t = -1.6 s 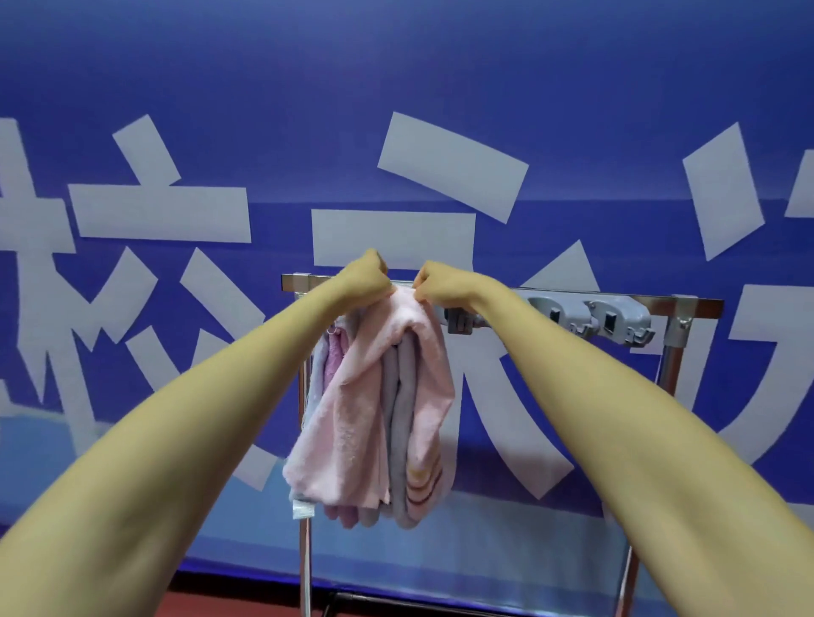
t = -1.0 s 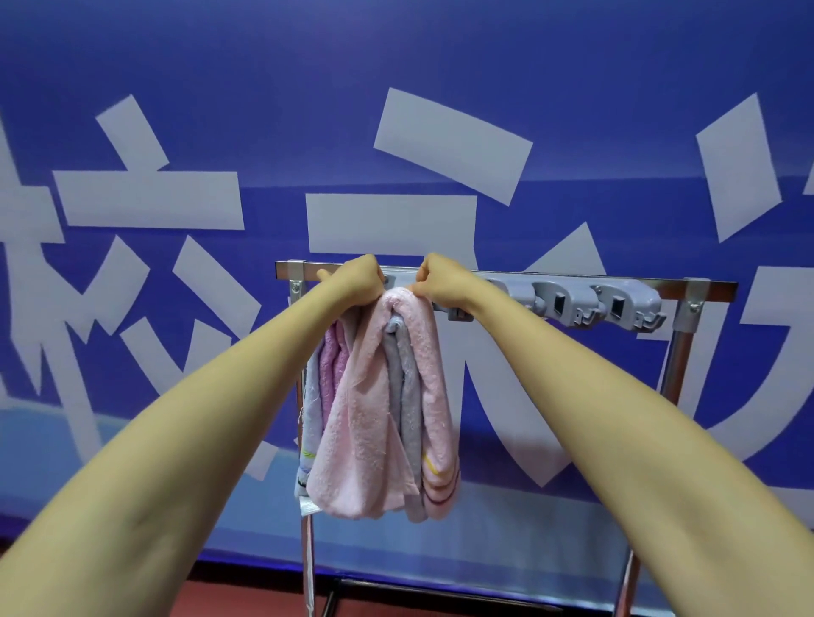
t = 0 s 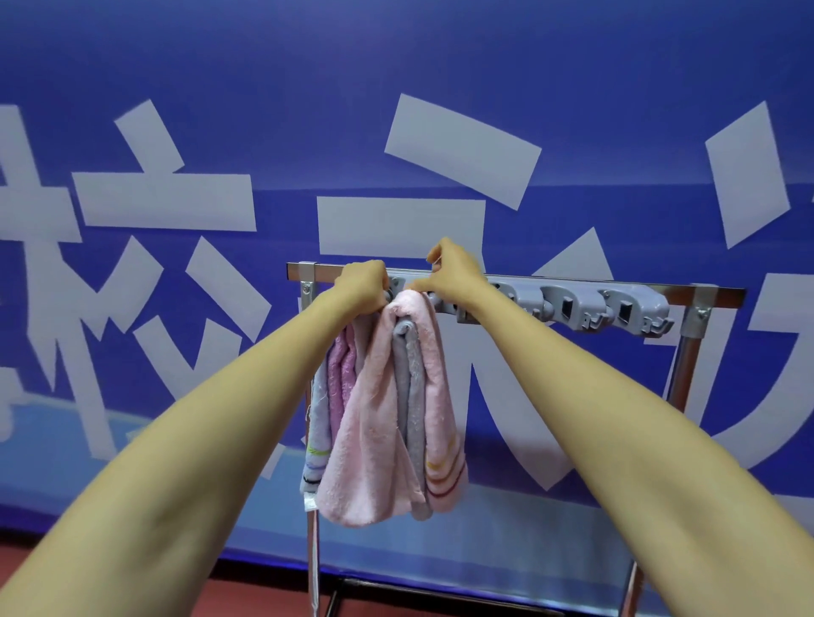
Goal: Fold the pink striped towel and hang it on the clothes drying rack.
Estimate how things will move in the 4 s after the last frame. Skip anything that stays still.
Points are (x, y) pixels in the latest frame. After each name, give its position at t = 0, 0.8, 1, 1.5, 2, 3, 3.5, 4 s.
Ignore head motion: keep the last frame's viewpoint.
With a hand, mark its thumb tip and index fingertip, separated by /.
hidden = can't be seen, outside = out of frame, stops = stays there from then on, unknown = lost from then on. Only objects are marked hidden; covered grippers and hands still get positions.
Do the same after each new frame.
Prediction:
pink striped towel: (382, 405) (393, 410) (392, 406) (383, 395) (412, 384) (429, 394) (403, 392) (405, 390)
left hand: (387, 296)/(384, 289) (388, 392)/(369, 377) (383, 412)/(368, 411) (368, 423)/(357, 417) (422, 445)/(413, 442) (445, 467)/(446, 467) (385, 480)/(383, 452) (388, 480)/(390, 437)
right hand: (407, 286)/(427, 268) (414, 366)/(431, 334) (405, 378)/(437, 340) (418, 389)/(446, 363) (472, 367)/(487, 330) (464, 372)/(481, 337) (431, 389)/(457, 359) (418, 469)/(423, 445)

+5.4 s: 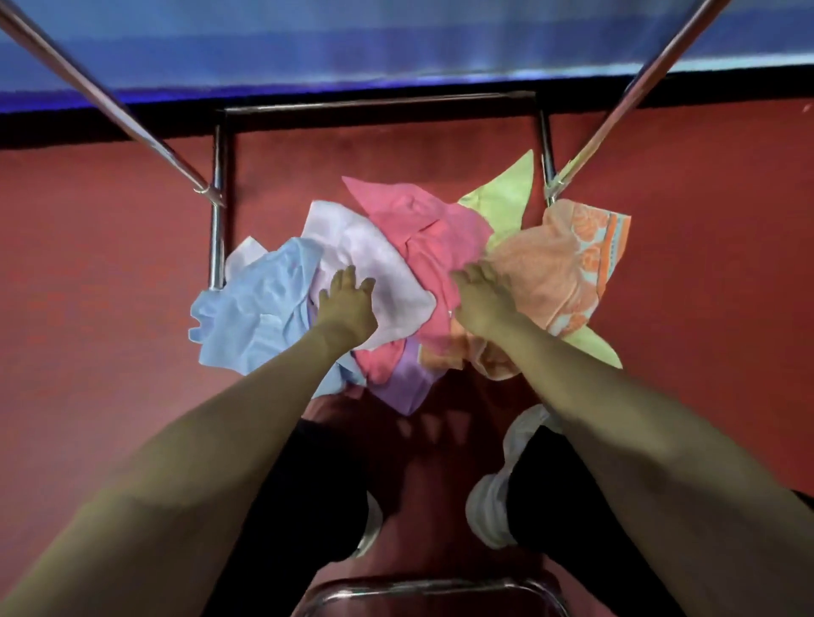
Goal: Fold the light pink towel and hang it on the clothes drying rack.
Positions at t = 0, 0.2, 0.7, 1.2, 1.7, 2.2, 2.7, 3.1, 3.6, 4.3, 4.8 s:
light pink towel: (366, 270) (361, 270) (354, 259) (419, 252) (398, 389) (403, 313) (412, 359) (445, 302) (440, 337) (450, 353) (454, 311)
left hand: (363, 310)/(367, 274) (371, 323)/(380, 289) (412, 319)/(396, 300) (321, 303)/(276, 340) (382, 178)/(403, 188) (388, 265)/(331, 296) (446, 227)/(452, 244) (411, 285)/(339, 303) (434, 259)/(417, 245) (434, 194)/(419, 179) (419, 206)/(418, 220)
right hand: (459, 306)/(453, 267) (421, 305)/(429, 282) (407, 276)/(411, 268) outside (426, 251)/(414, 228) (517, 78)/(509, 52) (456, 268)/(433, 204) (551, 89)/(559, 87) (476, 258)/(461, 144) (447, 216)/(448, 209) (519, 134)/outside

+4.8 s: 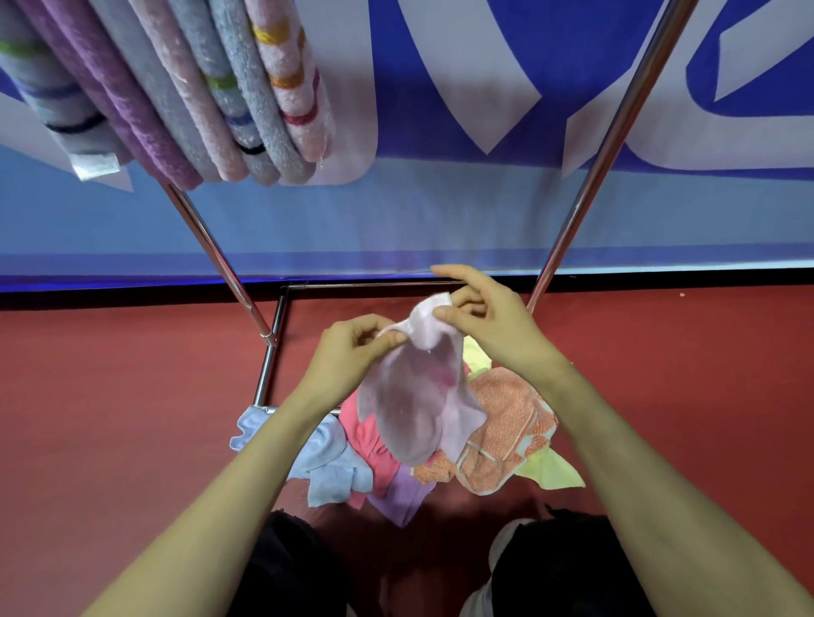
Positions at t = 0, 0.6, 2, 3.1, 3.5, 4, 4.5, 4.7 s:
light pink towel: (420, 382) (422, 387) (424, 384) (430, 395) (421, 379) (410, 368) (423, 389) (422, 406)
left hand: (404, 334)/(403, 340) (406, 334)/(408, 324) (388, 336)/(374, 316) (419, 340)/(398, 316) (385, 321)/(378, 297) (352, 302)/(343, 287) (363, 342)/(375, 336) (355, 357)/(367, 353)
right hand: (437, 312)/(430, 278) (410, 323)/(410, 306) (434, 333)/(414, 316) (419, 326)/(427, 296) (442, 342)/(431, 312) (449, 349)/(450, 343) (490, 316)/(483, 312) (503, 330)/(493, 329)

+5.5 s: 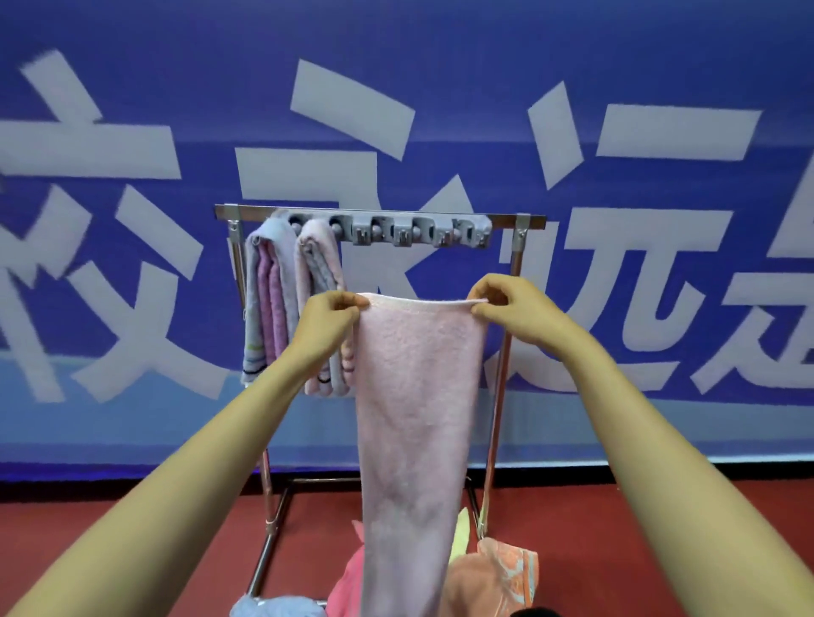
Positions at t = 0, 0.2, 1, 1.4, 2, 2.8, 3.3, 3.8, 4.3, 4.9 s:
light pink towel: (415, 445) (402, 439) (380, 410) (400, 404) (394, 405) (407, 416) (415, 426) (410, 419) (418, 412) (434, 410)
left hand: (353, 314)/(369, 305) (382, 293)/(366, 295) (374, 290)/(385, 282) (391, 280)/(372, 272) (387, 278)/(364, 268) (402, 297)/(376, 283) (407, 359)/(397, 343) (395, 368)/(383, 352) (412, 392)/(389, 354) (411, 420)/(403, 389)
right hand: (477, 309)/(470, 304) (456, 312)/(436, 297) (402, 286)/(398, 285) (393, 270)/(407, 252) (400, 282)/(405, 248) (411, 304)/(401, 277) (423, 285)/(412, 283) (413, 272)/(413, 275) (409, 259)/(410, 260) (426, 253)/(426, 253)

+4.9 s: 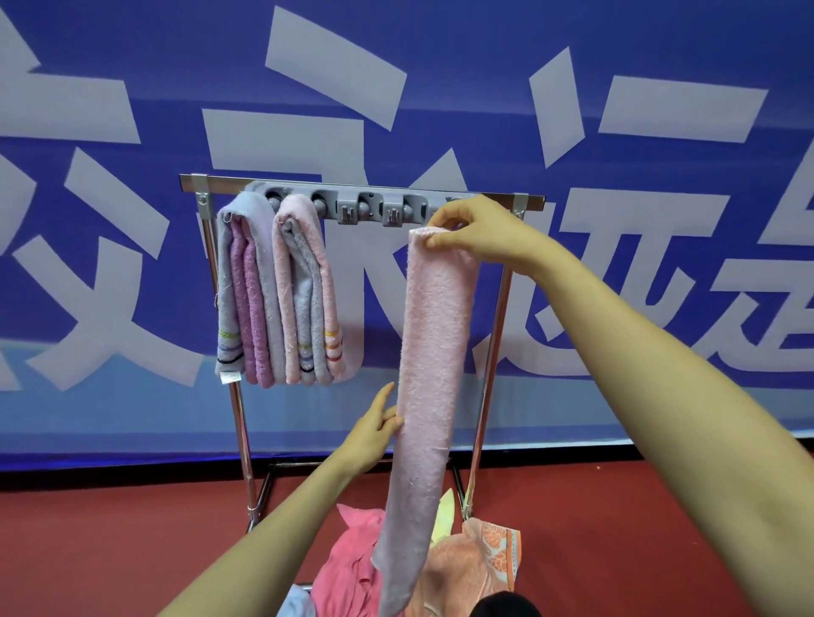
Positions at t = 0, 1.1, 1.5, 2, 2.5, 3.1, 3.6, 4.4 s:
light pink towel: (427, 407) (352, 432) (380, 409) (376, 434) (382, 425) (410, 404) (389, 408) (380, 413)
left hand: (401, 415)/(393, 382) (382, 324)/(380, 322) (366, 338)/(375, 327) (365, 338)/(371, 320) (357, 329)/(357, 312) (374, 320)/(344, 294) (382, 330)/(353, 300) (358, 327)/(353, 285)
right hand: (423, 237)/(422, 236) (427, 351)/(431, 350) (394, 361)/(410, 356) (418, 325)/(418, 325) (396, 324)/(415, 313) (410, 277)/(418, 268) (414, 283)/(429, 271) (394, 327)/(421, 297)

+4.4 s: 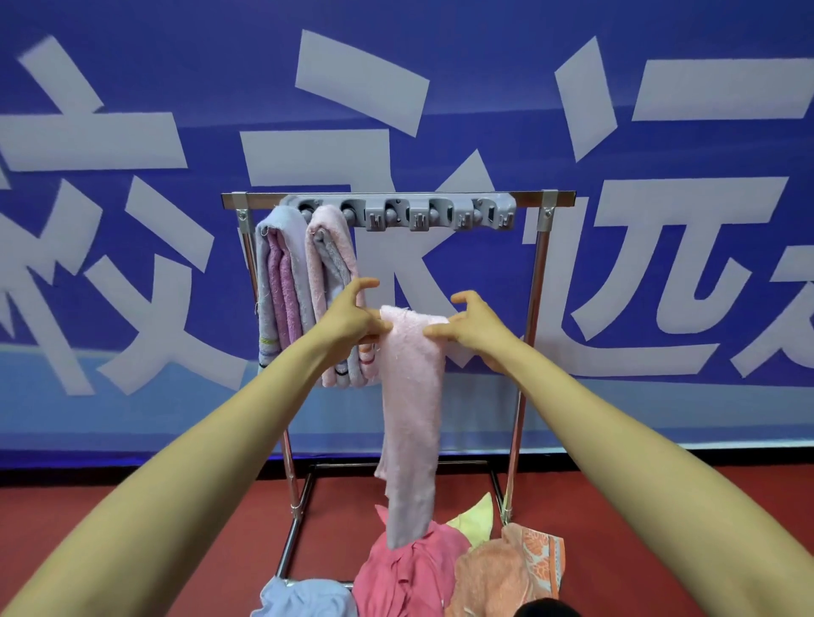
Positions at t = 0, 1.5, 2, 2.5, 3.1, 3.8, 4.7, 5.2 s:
light pink towel: (411, 413) (397, 404) (408, 391) (425, 318) (380, 286) (383, 295) stops
left hand: (387, 330)/(382, 289) (395, 318)/(397, 297) (404, 295)/(406, 279) (403, 247)/(408, 236) (360, 210)/(361, 198) (361, 217)/(354, 193) (355, 273)/(327, 276) (321, 302)/(315, 281)
right hand: (422, 330)/(448, 299) (421, 287)/(426, 314) (415, 283)/(411, 276) (413, 239)/(407, 230) (381, 208)/(385, 205) (384, 212)/(387, 198) (364, 272)/(384, 267) (371, 289)/(376, 286)

